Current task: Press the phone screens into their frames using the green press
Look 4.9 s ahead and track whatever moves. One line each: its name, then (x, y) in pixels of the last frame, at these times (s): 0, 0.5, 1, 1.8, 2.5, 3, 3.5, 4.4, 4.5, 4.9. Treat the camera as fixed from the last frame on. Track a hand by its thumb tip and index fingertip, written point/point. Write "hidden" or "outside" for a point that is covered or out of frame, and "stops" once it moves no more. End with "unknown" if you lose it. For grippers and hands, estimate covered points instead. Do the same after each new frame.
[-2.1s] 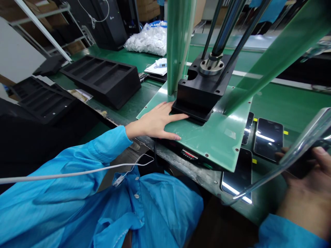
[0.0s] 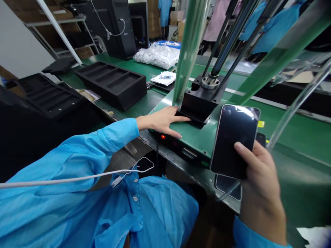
black phone with yellow tab: (235, 141) (239, 173) (206, 133) (194, 105) hidden hidden hidden hidden hidden hidden
black phone with yellow tab: hidden (196, 117) (163, 119) (161, 102) (130, 83) (124, 83) (121, 81) (126, 83) (126, 83) hidden
black phone with yellow tab: hidden hidden (172, 89) (172, 89) (172, 89) (179, 86) (184, 83) (233, 120) (242, 126) (288, 160)
left hand: (180, 137)/(190, 120) (195, 117)/(195, 114) (149, 118)/(162, 116) (154, 131)/(156, 111) (127, 87)/(128, 88) (123, 85)/(125, 84) (119, 83)/(122, 81) (120, 85)/(121, 84) (120, 85)/(121, 85) (121, 87)/(121, 88)
right hand: (237, 146)/(236, 140) (240, 167)/(239, 164) (205, 127)/(211, 122) (198, 158)/(203, 131) (150, 100)/(153, 96) unknown

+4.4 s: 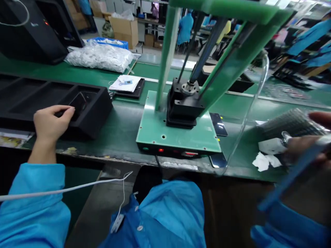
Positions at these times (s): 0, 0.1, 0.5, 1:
black phone with yellow tab: (200, 110) (206, 114) (235, 127) (230, 123)
left hand: (74, 109)/(72, 107) (74, 110)/(74, 109) (79, 113)/(78, 114) (74, 111)/(79, 113)

